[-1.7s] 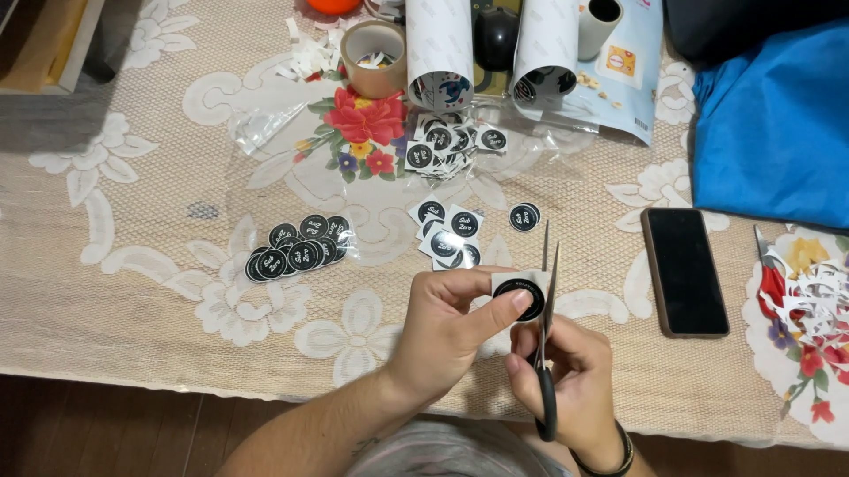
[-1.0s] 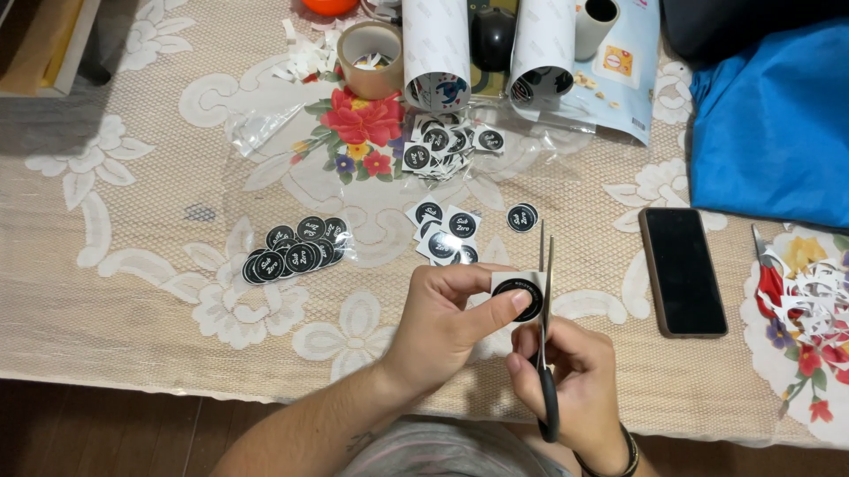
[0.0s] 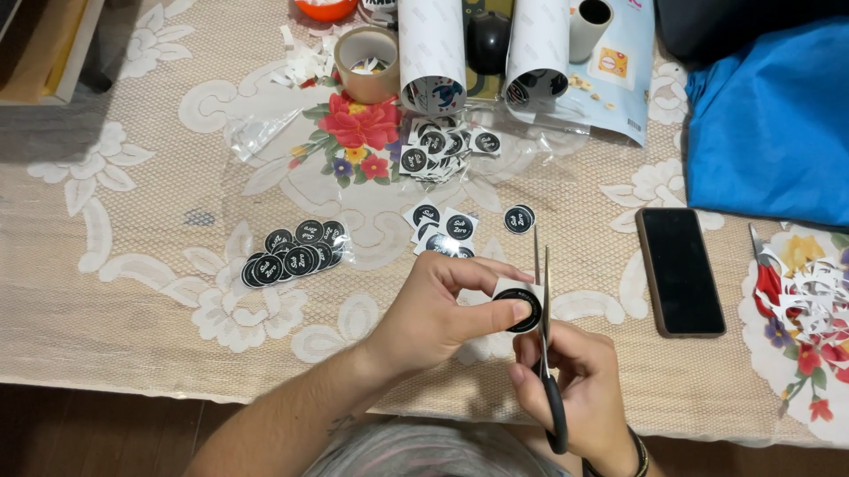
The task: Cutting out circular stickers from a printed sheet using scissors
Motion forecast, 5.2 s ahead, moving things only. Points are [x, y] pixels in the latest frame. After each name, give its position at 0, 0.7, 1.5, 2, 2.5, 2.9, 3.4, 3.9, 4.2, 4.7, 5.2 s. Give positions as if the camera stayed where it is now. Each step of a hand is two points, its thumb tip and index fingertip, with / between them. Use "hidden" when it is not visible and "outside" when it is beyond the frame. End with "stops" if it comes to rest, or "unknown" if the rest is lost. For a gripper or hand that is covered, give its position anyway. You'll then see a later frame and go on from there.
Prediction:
round black Sub Zero sticker: [516, 309] [516, 308] [516, 311] [514, 322] [512, 321] [527, 291] [527, 296] stops
left hand: [527, 309]/[522, 314] [526, 308]/[514, 314] [529, 314]/[504, 321] [533, 326]/[511, 328] [534, 362]/[531, 339] [533, 297]/[536, 298] [535, 294]/[535, 302] [539, 298]/[537, 306] [536, 298]/[537, 298] stops
right hand: [507, 361]/[530, 373] [512, 366]/[528, 380] [517, 373]/[539, 390] [521, 384]/[541, 399] [516, 381]/[531, 392] [505, 346]/[525, 362] [508, 347]/[525, 359] [511, 348]/[528, 360] [512, 351]/[531, 365] [516, 355]/[537, 370] [518, 358]/[535, 369]

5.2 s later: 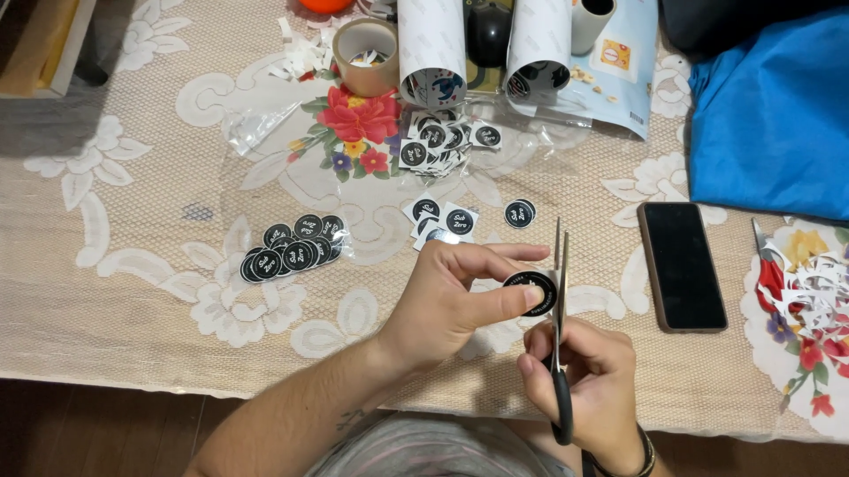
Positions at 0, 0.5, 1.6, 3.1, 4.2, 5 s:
round black Sub Zero sticker: [531, 293] [533, 295] [536, 301] [531, 313] [542, 296] [531, 293]
left hand: [537, 294]/[534, 292] [544, 293]/[539, 299] [545, 302]/[537, 304] [535, 317]/[530, 316] [528, 334]/[554, 300] [531, 299]/[533, 286]
right hand: [518, 353]/[535, 364] [521, 349]/[535, 358] [528, 359]/[541, 370] [524, 365]/[539, 377] [533, 362]/[548, 376] [518, 350]/[536, 359]

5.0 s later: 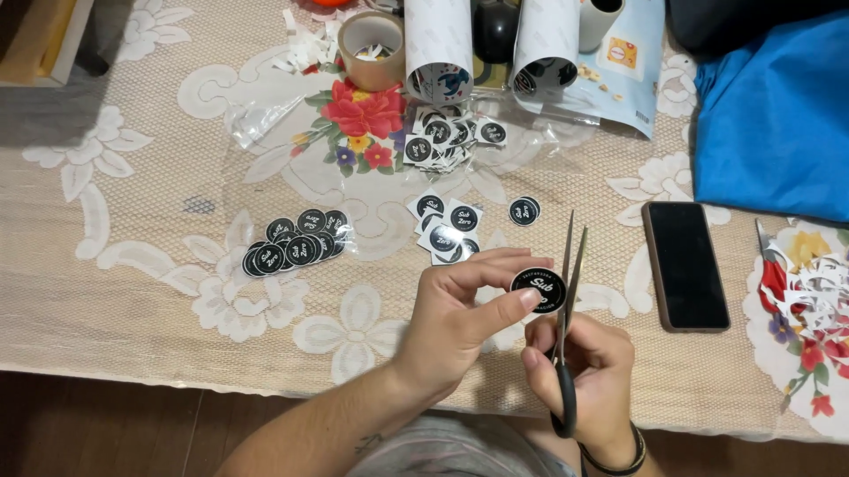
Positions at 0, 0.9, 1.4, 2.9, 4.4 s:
black-handled scissors: [562, 326] [561, 325] [565, 328] [601, 279] [590, 258]
round black Sub Zero sticker: [537, 290] [537, 292] [542, 292] [508, 208] [521, 223]
left hand: [537, 296]/[540, 284] [535, 297]/[519, 301] [538, 295]/[524, 298] [502, 232]/[505, 218] [511, 222]/[512, 222]
right hand: [522, 348]/[540, 357] [522, 341]/[541, 356] [527, 347]/[545, 361] [565, 298]/[600, 265] [675, 236]/[691, 224]

